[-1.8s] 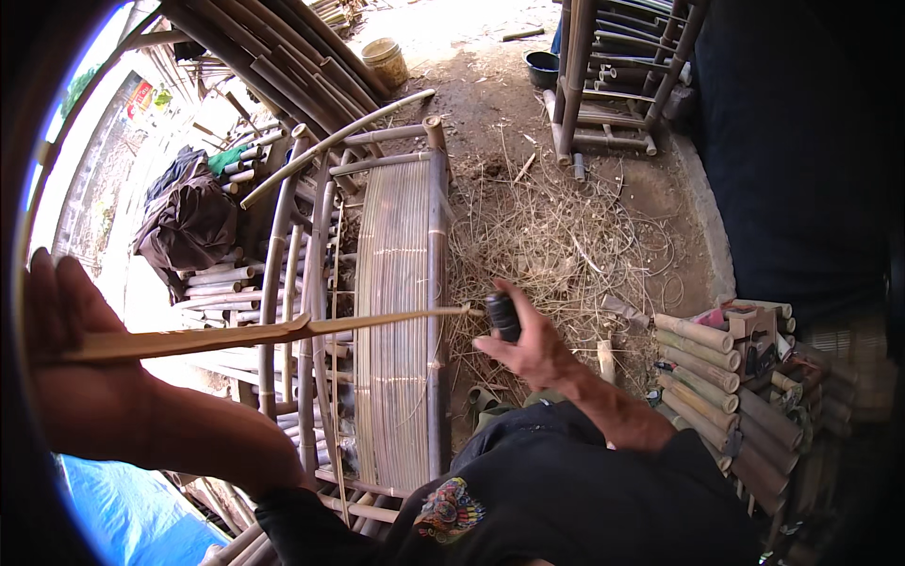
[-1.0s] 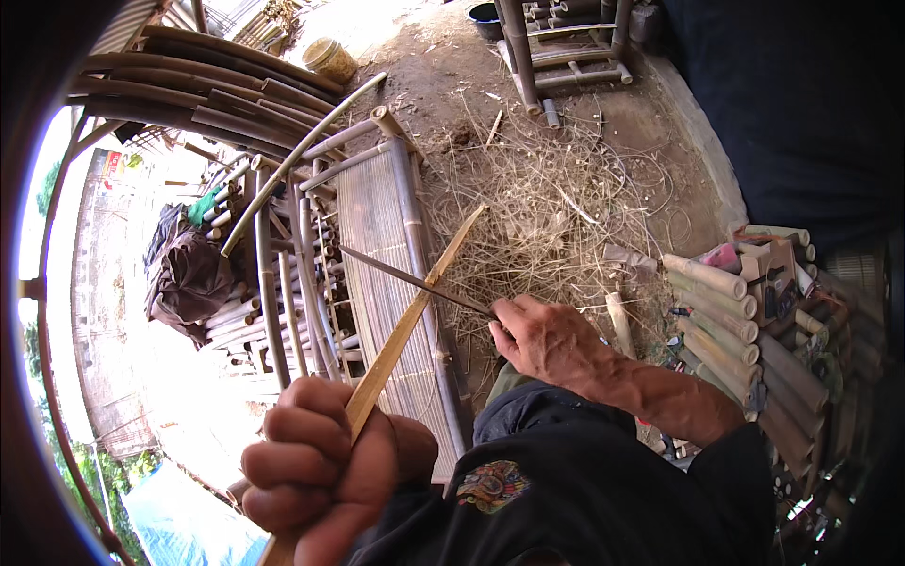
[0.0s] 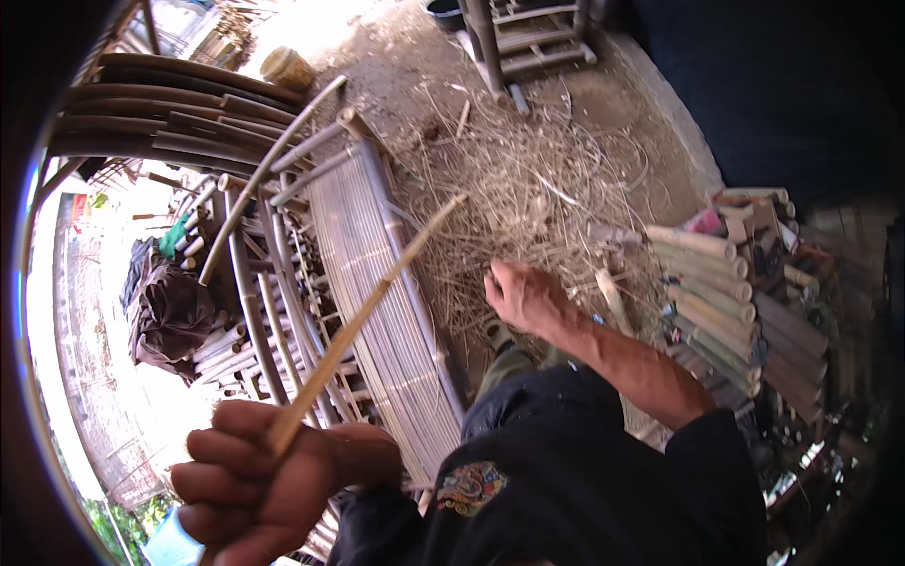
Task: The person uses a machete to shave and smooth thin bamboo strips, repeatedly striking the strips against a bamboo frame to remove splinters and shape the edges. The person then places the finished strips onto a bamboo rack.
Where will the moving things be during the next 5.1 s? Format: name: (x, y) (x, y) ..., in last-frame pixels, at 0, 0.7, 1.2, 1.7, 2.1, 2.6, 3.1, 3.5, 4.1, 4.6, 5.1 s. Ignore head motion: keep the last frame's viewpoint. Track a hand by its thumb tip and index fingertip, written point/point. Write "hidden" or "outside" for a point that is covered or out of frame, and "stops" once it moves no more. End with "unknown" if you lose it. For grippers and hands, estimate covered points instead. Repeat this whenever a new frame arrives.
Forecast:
machete with wooden handle: (485, 269) (511, 237) (517, 208) (508, 198) (505, 204) (544, 192) (476, 186) (367, 272) (371, 372) (380, 350) (357, 278)
long thin bamboo strip: (314, 385) (421, 207) (464, 151) (468, 172) (470, 178) (440, 247) (442, 331) (407, 381) (380, 392) (387, 380) (402, 393)
right hand: (488, 274)/(500, 268) (529, 259)/(531, 247) (537, 221)/(543, 217) (512, 205)/(518, 207) (522, 209)/(527, 212) (527, 186)/(522, 200) (451, 196)/(452, 207) (379, 298)/(389, 257) (374, 381)/(387, 338) (379, 353)/(398, 316) (362, 297)/(391, 268)

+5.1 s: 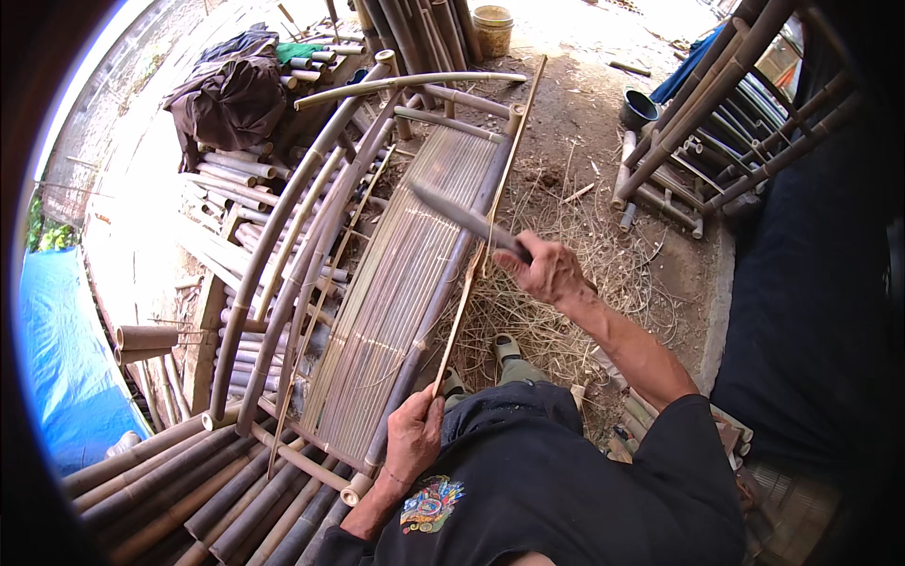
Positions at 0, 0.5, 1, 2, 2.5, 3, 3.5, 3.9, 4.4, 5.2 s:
machete with wooden handle: (501, 238) (629, 139) (488, 282) (588, 198) (604, 206) (741, 168) (615, 199) (620, 200) (729, 187) (582, 243)
long thin bamboo strip: (447, 354) (458, 370) (478, 259) (528, 291) (543, 294) (552, 290) (542, 260) (523, 268) (527, 306) (567, 268)
left hand: (441, 401)/(440, 382) (399, 468)/(403, 460) (467, 306)/(480, 296) (510, 343)/(518, 331) (516, 359)/(521, 349) (458, 422)/(462, 416) (506, 332)/(510, 313) (467, 351)/(474, 334) (408, 402)/(410, 396) (543, 298)/(549, 284)
right hand: (500, 255)/(524, 255) (634, 153)/(642, 172) (512, 291)/(533, 274) (576, 242)/(588, 241) (621, 219)/(623, 225) (733, 155)/(725, 174) (616, 214)/(628, 223) (617, 211)/(634, 221) (727, 187)/(728, 208) (593, 253)/(608, 249)

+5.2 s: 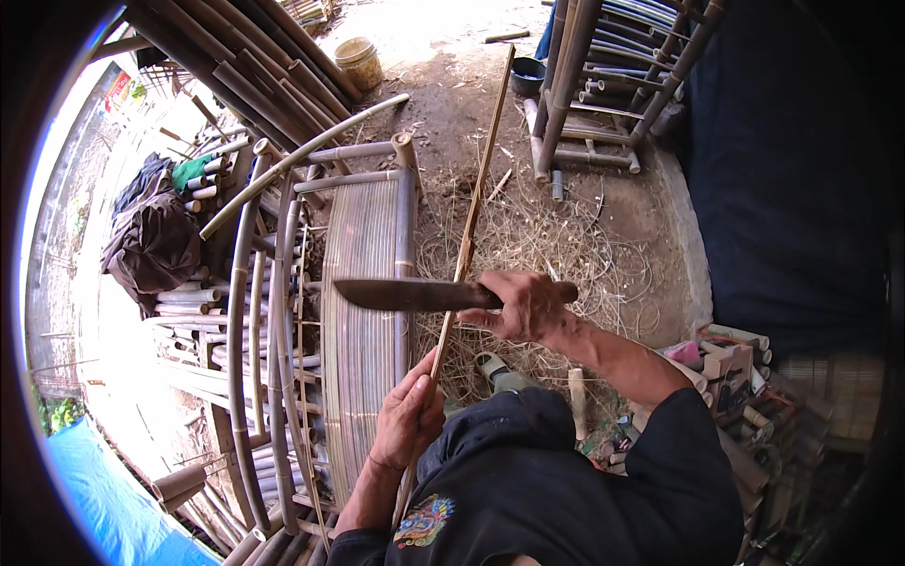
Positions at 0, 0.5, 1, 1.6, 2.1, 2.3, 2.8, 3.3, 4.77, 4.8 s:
machete with wooden handle: (455, 296) (494, 227) (584, 172) (492, 254) (554, 187) (607, 155) (539, 223) (445, 245) (453, 149) (465, 138)
long thin bamboo strip: (445, 333) (448, 351) (458, 383) (446, 322) (459, 349) (472, 354) (130, 262) (348, 350) (383, 375) (384, 377)
left hand: (424, 379)/(438, 351) (418, 419)/(436, 391) (386, 498)/(407, 479) (425, 382)/(433, 363) (414, 438)/(423, 417) (389, 482)/(397, 466) (165, 294)/(163, 274) (375, 346)/(382, 334) (358, 505)/(360, 495) (358, 508)/(359, 498)
right hand: (466, 306)/(493, 282) (493, 259)/(522, 248) (580, 190)/(600, 192) (498, 272)/(526, 266) (551, 209)/(572, 214) (607, 168)/(618, 179) (522, 234)/(521, 239) (415, 238)/(413, 254) (446, 165)/(484, 174) (459, 151)/(495, 164)

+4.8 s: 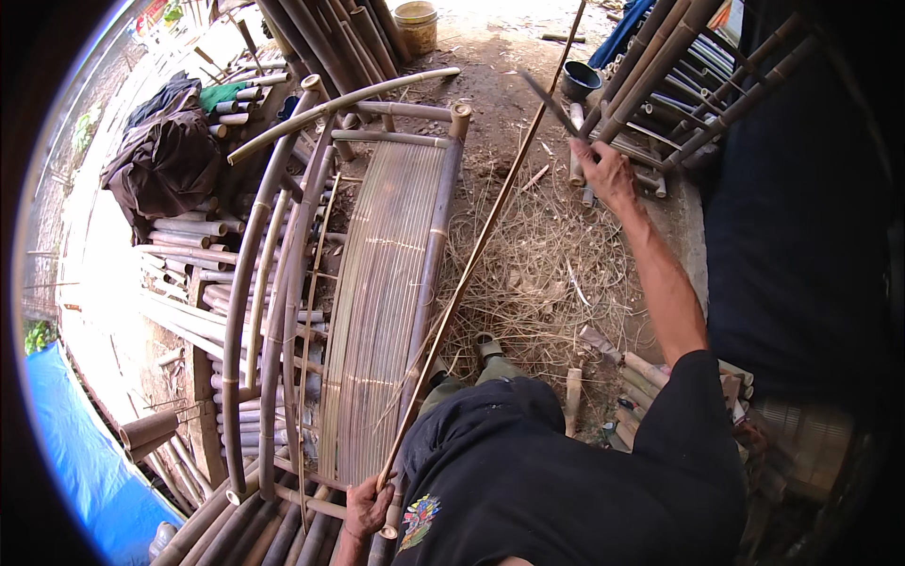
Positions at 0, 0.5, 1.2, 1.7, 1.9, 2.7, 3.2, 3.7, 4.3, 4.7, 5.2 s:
machete with wooden handle: (575, 133) (503, 241) (540, 200) (631, 131) (661, 125) (516, 250) (591, 184) (653, 144) (496, 283) (605, 176) (620, 174)
long thin bamboo strip: (437, 347) (446, 303) (468, 332) (480, 338) (443, 330) (469, 340) (470, 352) (468, 339) (479, 295) (489, 336) (526, 326)
left hand: (392, 486)/(391, 474) (440, 336)/(452, 325) (450, 401)/(458, 388) (406, 496)/(416, 485) (402, 491)/(407, 471) (459, 403)/(457, 386) (407, 485)/(406, 482) (385, 478)/(382, 480) (468, 346)/(478, 341) (432, 463)/(439, 451) (448, 461)/(444, 436)
right hand: (575, 144)/(590, 164) (506, 265)/(526, 265) (542, 222)/(557, 231) (635, 137)/(639, 155) (656, 131)/(651, 158) (516, 266)/(539, 264) (590, 198)/(606, 210) (635, 155)/(641, 174) (502, 305)/(526, 293) (609, 192)/(614, 204) (589, 174)/(580, 189)

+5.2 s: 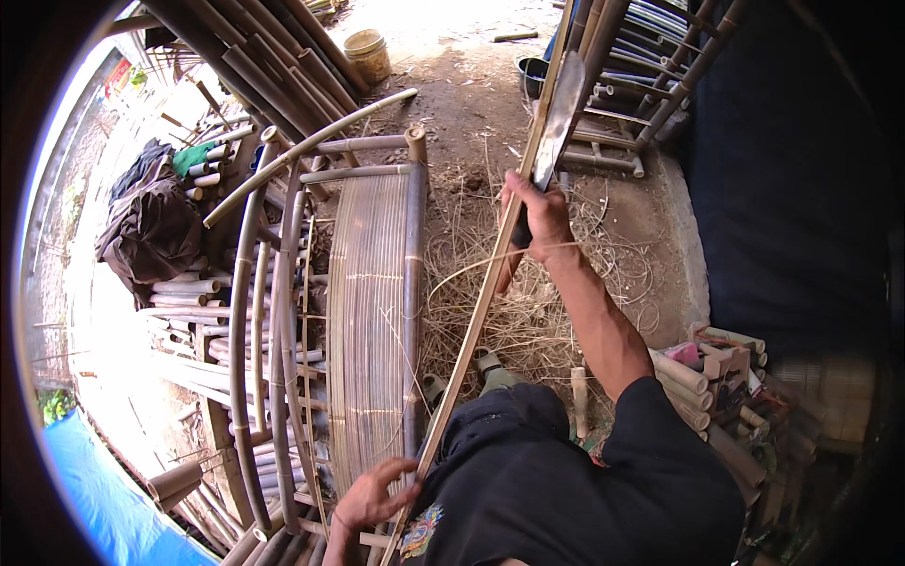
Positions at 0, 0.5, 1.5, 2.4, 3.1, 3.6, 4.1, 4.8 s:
machete with wooden handle: (543, 170) (448, 281) (465, 242) (542, 198) (478, 275) (618, 167) (540, 208) (443, 334)
long thin bamboo strip: (467, 347) (431, 317) (432, 316) (440, 389) (446, 327) (458, 384) (466, 344) (429, 315)
left hand: (419, 483)/(415, 459) (427, 346)/(441, 354) (435, 322)/(446, 307) (417, 457)/(423, 458) (443, 352)/(456, 364) (414, 472)/(423, 475) (440, 393)/(458, 384) (430, 353)/(431, 345)
right hand: (507, 178)/(505, 195) (460, 278)/(487, 255) (458, 266)/(472, 265) (541, 210)/(567, 212) (476, 300)/(507, 289) (608, 181)/(611, 206) (512, 214)/(511, 230) (448, 352)/(477, 323)

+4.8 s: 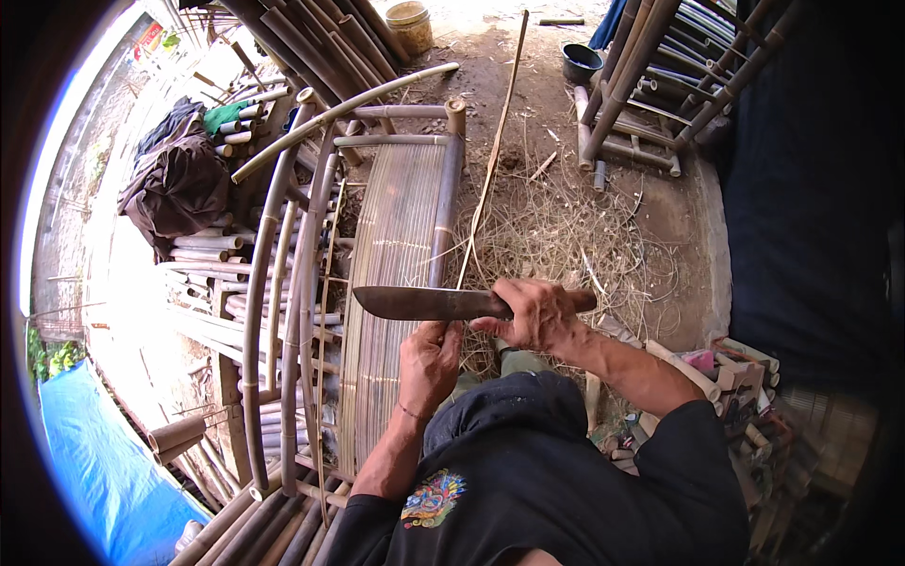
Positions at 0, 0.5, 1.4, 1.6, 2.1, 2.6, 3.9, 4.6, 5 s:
machete with wooden handle: (472, 304) (493, 273) (522, 256) (545, 209) (647, 148) (494, 295) (632, 159) (684, 167) (612, 168)
long thin bamboo strip: (460, 283) (463, 324) (469, 340) (475, 345) (489, 348) (492, 272) (501, 343) (532, 295) (467, 280)
left hand: (456, 322)/(457, 315) (462, 352)/(462, 329) (455, 394)/(458, 366) (454, 400)/(459, 372) (408, 467)/(415, 450) (470, 327)/(479, 317) (447, 425)/(457, 411) (382, 423)/(388, 416) (396, 349)/(407, 326)
right hand: (476, 324)/(507, 297) (492, 296)/(520, 280) (525, 274)/(546, 270) (543, 240)/(560, 247) (652, 159)/(658, 184) (510, 306)/(533, 282) (635, 177)/(634, 197) (679, 151)/(664, 165) (582, 163)/(580, 178)

